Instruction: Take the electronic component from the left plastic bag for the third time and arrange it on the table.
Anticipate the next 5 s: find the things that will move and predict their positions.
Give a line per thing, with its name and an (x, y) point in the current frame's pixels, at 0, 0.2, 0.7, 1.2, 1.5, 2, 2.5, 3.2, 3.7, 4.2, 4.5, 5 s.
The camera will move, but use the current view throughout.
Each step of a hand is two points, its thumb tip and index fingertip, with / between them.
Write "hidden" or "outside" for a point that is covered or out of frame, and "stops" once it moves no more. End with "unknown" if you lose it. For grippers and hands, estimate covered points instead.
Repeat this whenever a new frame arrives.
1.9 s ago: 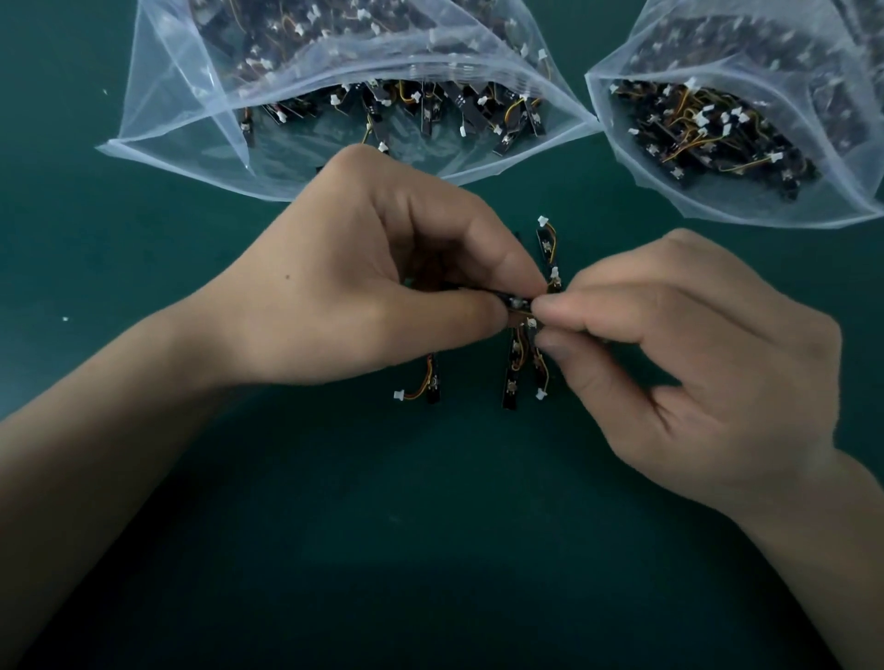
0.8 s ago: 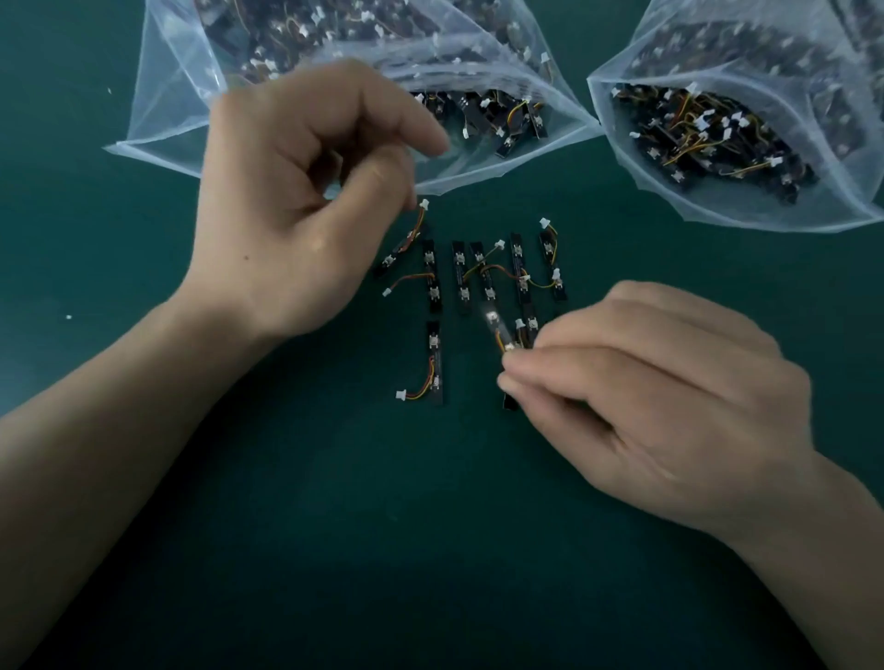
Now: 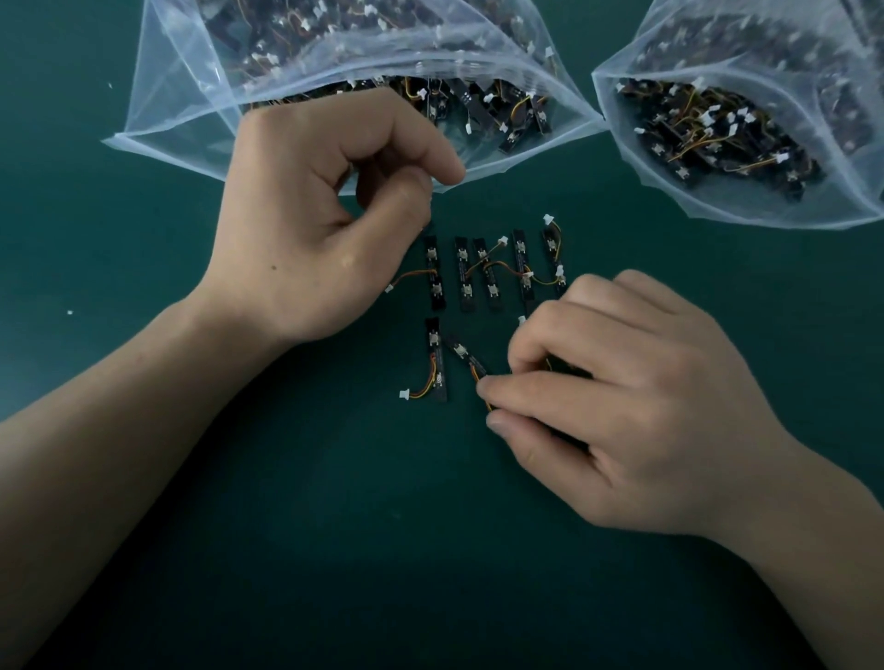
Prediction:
black circuit strip with orange wire: (423, 226) (423, 226) (423, 226) (423, 226) (423, 226) (405, 166) (384, 92) hidden hidden hidden hidden hidden
left hand: (397, 180)/(441, 182) (395, 183)/(443, 184) (393, 177)/(441, 176) (391, 182)/(439, 184) (383, 173)/(427, 179) (432, 185)/(424, 197) (348, 79)/(373, 78) (371, 193)/(409, 224) (375, 199)/(346, 233) (377, 212)/(345, 248) (385, 220)/(370, 259) (405, 222)/(440, 246)
right hand: (505, 381)/(516, 387) (494, 380)/(516, 392) (569, 330)/(573, 354) (530, 360)/(532, 368) (624, 302)/(608, 299) (603, 291)/(593, 286) (607, 286)/(592, 280) (609, 286)/(587, 278) (604, 291)/(586, 285) (602, 289)/(585, 286) (596, 276)/(574, 282) (578, 241)/(553, 237)

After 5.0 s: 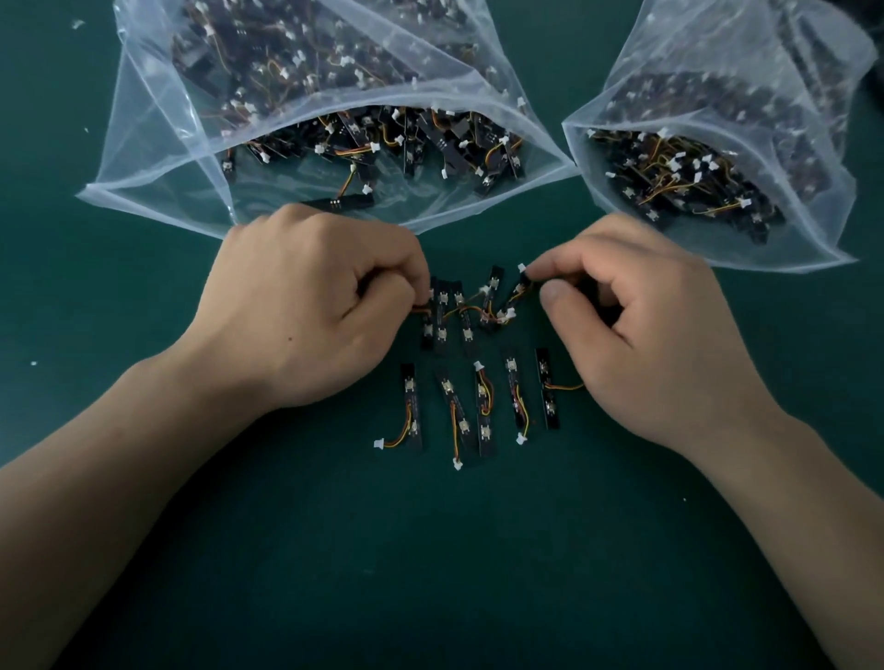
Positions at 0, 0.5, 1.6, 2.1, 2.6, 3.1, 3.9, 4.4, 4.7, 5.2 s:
bunch of wired black circuit strips: (477, 345) (495, 354) (572, 344) (526, 352) (518, 342) (518, 345) (517, 332) (517, 320) stops
left hand: (381, 270)/(416, 291) (413, 298)/(491, 295) (513, 392)/(543, 391) (374, 347)/(462, 299) (422, 348)/(487, 310) (438, 349)/(492, 290) (452, 343)/(479, 274) (470, 326)/(468, 215) (468, 320)/(474, 261) (441, 306)/(466, 274)
right hand: (553, 284)/(529, 280) (518, 266)/(506, 306) (579, 254)/(573, 255) (560, 317)/(552, 253) (528, 358)/(532, 229) (483, 433)/(551, 204) (478, 368)/(596, 294) (478, 343)/(524, 299) (482, 345)/(538, 264) (488, 351)/(522, 297)

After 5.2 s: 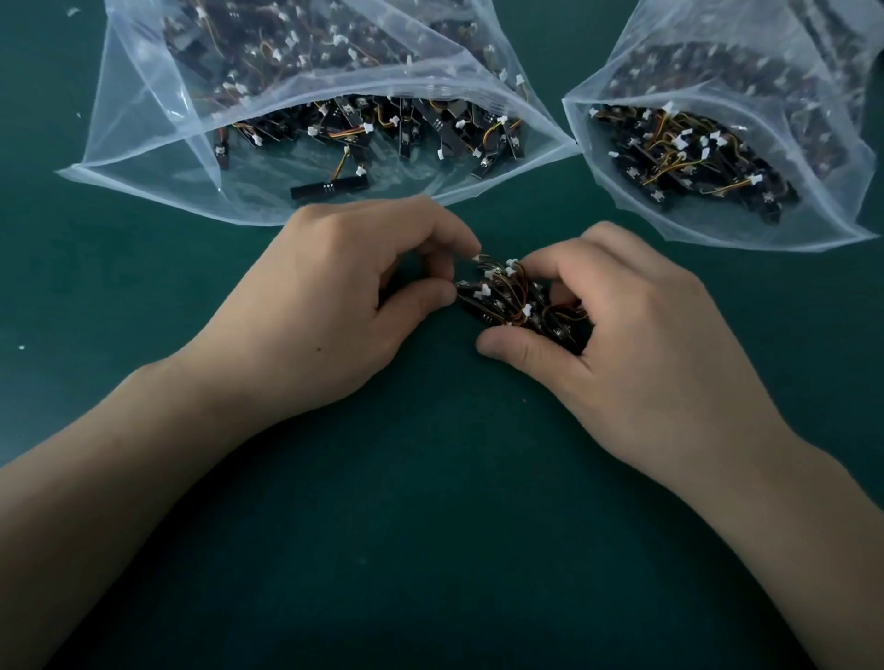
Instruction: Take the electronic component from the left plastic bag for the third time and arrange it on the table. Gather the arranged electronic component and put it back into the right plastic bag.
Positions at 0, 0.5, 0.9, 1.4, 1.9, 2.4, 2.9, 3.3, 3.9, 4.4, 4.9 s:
bunch of wired black circuit strips: (519, 301) (520, 301) (511, 291) (506, 280) (516, 277) (515, 278) (520, 286) (518, 293) (551, 258) (696, 172) (691, 149)
left hand: (437, 290)/(462, 256) (433, 290)/(474, 279) (439, 290)/(473, 259) (439, 297)/(470, 272) (447, 293)/(475, 259) (448, 296)/(475, 266) (447, 294)/(472, 267) (446, 295)/(470, 267) (445, 293)/(469, 262) (445, 292)/(468, 260) (448, 294)/(468, 268)
right hand: (484, 333)/(521, 280) (484, 333)/(514, 278) (503, 311)/(518, 288) (513, 293)/(544, 286) (520, 296)/(547, 289) (534, 291)/(553, 288) (536, 296)/(547, 285) (538, 305)/(530, 287) (553, 275)/(549, 258) (698, 203)/(709, 142) (696, 199)/(683, 174)

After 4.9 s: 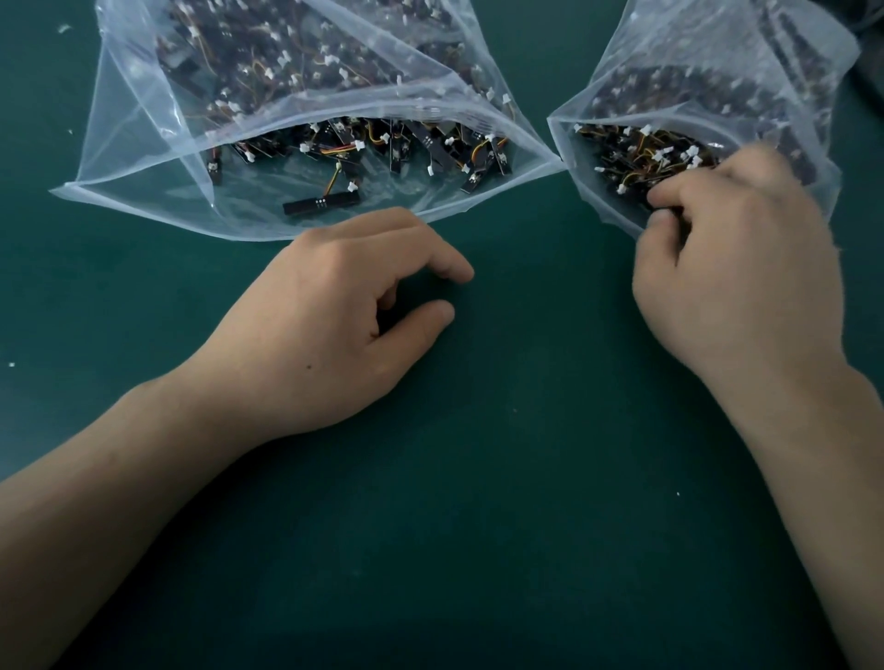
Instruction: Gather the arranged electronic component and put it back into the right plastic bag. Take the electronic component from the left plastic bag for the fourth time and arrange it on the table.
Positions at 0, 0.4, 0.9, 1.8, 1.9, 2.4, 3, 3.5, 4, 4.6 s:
black circuit strip with orange wire: hidden hidden hidden hidden hidden hidden (419, 224) (417, 268) (412, 288) (413, 290)
black circuit strip with orange wire: hidden hidden hidden hidden hidden hidden (458, 228) (479, 260) (471, 274) (479, 281)
black circuit strip with orange wire: hidden hidden hidden hidden hidden hidden (470, 249) (482, 233) (466, 238) (466, 238)
left hand: (439, 307)/(458, 281) (439, 309)/(459, 288) (439, 310)/(459, 291) (409, 265)/(418, 220) (408, 267)/(423, 212) (405, 250)/(403, 132) (393, 229)/(428, 209) (414, 261)/(415, 278) (392, 275)/(422, 282) (387, 294)/(411, 272)
right hand: (676, 213)/(664, 189) (644, 218)/(650, 177) (644, 220)/(633, 210) (412, 203)/(430, 134) (407, 206)/(425, 159) (447, 208)/(428, 197) (494, 256)/(501, 252) (530, 218)/(509, 186) (511, 273)/(509, 276) (520, 288)/(497, 279)

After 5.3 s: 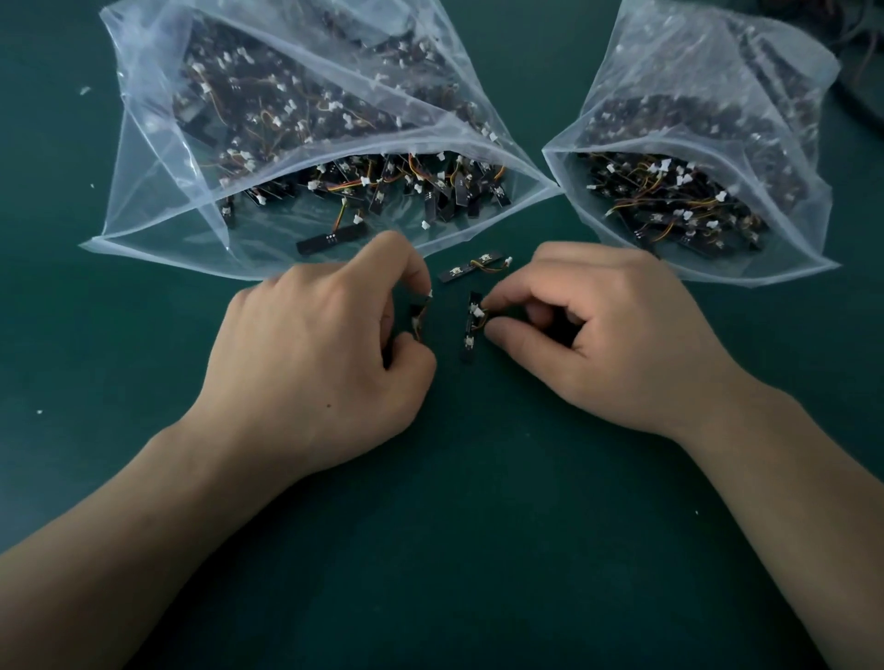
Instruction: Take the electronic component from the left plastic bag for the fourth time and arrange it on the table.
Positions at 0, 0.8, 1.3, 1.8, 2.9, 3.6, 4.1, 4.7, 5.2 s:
black circuit strip with orange wire: (417, 323) (422, 359) (422, 359) (421, 367) hidden hidden (411, 361) stops
black circuit strip with orange wire: (472, 327) (470, 338) (472, 339) (467, 340) (463, 337) (448, 345) stops
left hand: (401, 341)/(415, 291) (459, 358)/(468, 314) (459, 360)/(477, 315) (459, 360)/(480, 319) (421, 325)/(432, 303) (432, 313)/(444, 270) (468, 351)/(457, 241) (480, 354)/(458, 251) (461, 347)/(452, 228)
right hand: (494, 319)/(489, 314) (488, 322)/(482, 312) (493, 303)/(481, 294) (488, 291)/(499, 300) (464, 349)/(475, 332) (508, 277)/(512, 278) (480, 298)/(489, 289) (502, 276)/(508, 266) (497, 278)/(476, 266)

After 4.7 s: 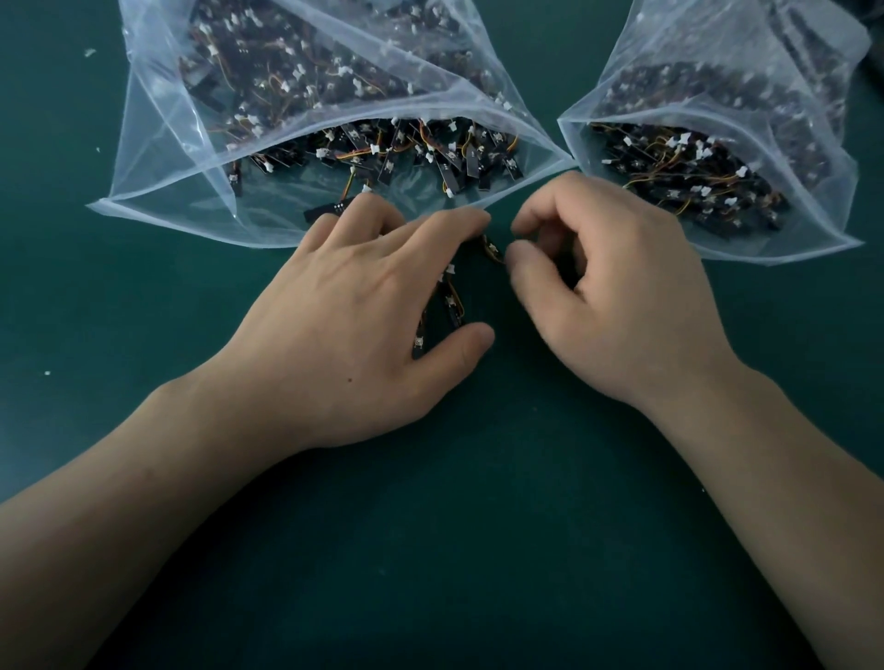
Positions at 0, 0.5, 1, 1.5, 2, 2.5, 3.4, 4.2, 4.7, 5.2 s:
black circuit strip with orange wire: (418, 336) (418, 336) (418, 336) (418, 336) (445, 303) (444, 302) (430, 319) stops
black circuit strip with orange wire: (489, 247) (489, 247) (507, 249) (505, 298) (488, 306) (490, 300) (486, 305) (487, 312) stops
black circuit strip with orange wire: (329, 211) (329, 211) (329, 211) (329, 211) (329, 211) (329, 211) hidden (442, 259) (474, 266) (509, 264)
left hand: (489, 326)/(469, 223) (470, 319)/(463, 198) (405, 338)/(465, 215) (423, 340)/(470, 227) (444, 330)/(467, 218) (437, 319)/(461, 218) (392, 260)/(388, 194) (451, 255)/(441, 203) unknown
right hand: (513, 248)/(520, 238) (508, 251)/(486, 239) (543, 239)/(529, 239) (532, 285)/(519, 272) (491, 328)/(496, 325) (467, 333)/(495, 316) (489, 302)/(505, 302) (503, 284)/(491, 181) (514, 262)/(507, 272) (535, 264)/(533, 282)

